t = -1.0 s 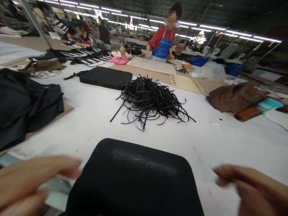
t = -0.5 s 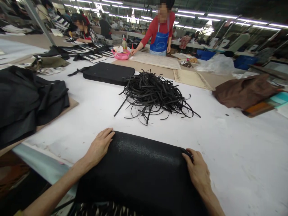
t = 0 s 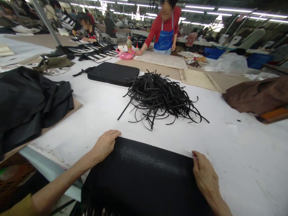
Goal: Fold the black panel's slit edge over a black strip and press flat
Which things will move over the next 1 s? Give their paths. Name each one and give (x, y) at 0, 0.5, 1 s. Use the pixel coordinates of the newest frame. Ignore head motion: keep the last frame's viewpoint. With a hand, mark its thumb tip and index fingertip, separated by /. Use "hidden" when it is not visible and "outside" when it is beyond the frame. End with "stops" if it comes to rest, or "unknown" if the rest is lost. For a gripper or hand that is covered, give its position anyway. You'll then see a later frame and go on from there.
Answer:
black fabric panel with slit: (146, 181) (142, 185) (142, 187)
left hand: (113, 137)/(122, 134) (140, 143)/(136, 144) (142, 147)/(140, 143)
right hand: (195, 157)/(191, 153) (159, 149)/(162, 151) (155, 150)/(156, 153)

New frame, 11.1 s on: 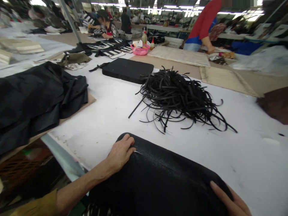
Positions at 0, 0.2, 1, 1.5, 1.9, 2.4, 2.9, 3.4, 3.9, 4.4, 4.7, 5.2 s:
black fabric panel with slit: (155, 186) (157, 193) (156, 176) (158, 192) stops
thin black strip: hidden hidden hidden (168, 131) (181, 147) (170, 178) (167, 173) (167, 171) (167, 171) (166, 169) stops
left hand: (132, 146)/(131, 147) (132, 143)/(132, 146) (127, 136)/(129, 137) (161, 139)/(174, 135) (152, 126)/(152, 129) (132, 157)/(127, 159) (132, 152)/(129, 156) (133, 150)/(130, 155) (131, 151)/(129, 154) (130, 157)/(137, 157) (124, 160)/(138, 157) (127, 163)/(139, 158)
right hand: (211, 183)/(206, 177) (213, 178)/(212, 179) (209, 173)/(203, 171) (173, 140)/(167, 139) (214, 170)/(216, 184) (210, 194)/(212, 211) unknown

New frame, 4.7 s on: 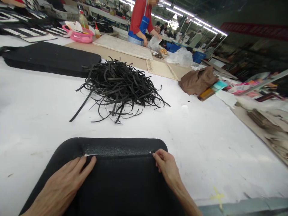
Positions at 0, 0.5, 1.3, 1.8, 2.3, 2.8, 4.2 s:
thin black strip: (121, 156) (119, 156) (119, 158) (113, 159) stops
thin black strip: hidden hidden hidden hidden (117, 118) (138, 124) (118, 144)
left hand: (70, 174)/(93, 160) (75, 175)/(94, 160) (103, 176)/(117, 159) (67, 174)/(91, 159) (113, 121)/(121, 119) (108, 113)/(109, 116) (82, 154)/(82, 159)
right hand: (154, 153)/(155, 161) (155, 155)/(154, 158) (127, 169)/(117, 159) (144, 158)/(138, 158) (122, 120)/(119, 123) (159, 132)/(161, 142) (129, 144)/(121, 138)

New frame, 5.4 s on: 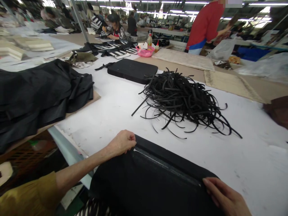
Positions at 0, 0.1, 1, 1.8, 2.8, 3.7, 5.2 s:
left hand: (133, 144)/(134, 146) (133, 144)/(133, 146) (133, 146)/(133, 147) (130, 152)/(138, 153) (129, 155)/(144, 153) (135, 162)/(146, 156) (160, 202)/(167, 188)
right hand: (203, 179)/(203, 184) (203, 179)/(202, 184) (202, 177)/(203, 184) (203, 178)/(205, 189) (203, 179)/(205, 189) (200, 192)/(187, 176) (175, 157)/(173, 153)

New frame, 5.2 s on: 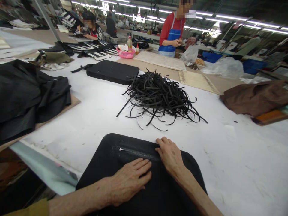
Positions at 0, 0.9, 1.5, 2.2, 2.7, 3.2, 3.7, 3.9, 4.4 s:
left hand: (148, 190)/(153, 176) (155, 162)/(157, 167) (126, 152)/(130, 155) (125, 152)/(129, 156) (124, 152)/(129, 156) (119, 148)/(126, 145) (123, 150)/(128, 152) (124, 150)/(128, 153) (125, 150)/(127, 155)
right hand: (159, 148)/(157, 144) (173, 154)/(165, 144) (172, 166)/(169, 173) (180, 167)/(175, 166) (150, 160)/(145, 156) (141, 159)/(135, 155) (140, 157)/(136, 157) stops

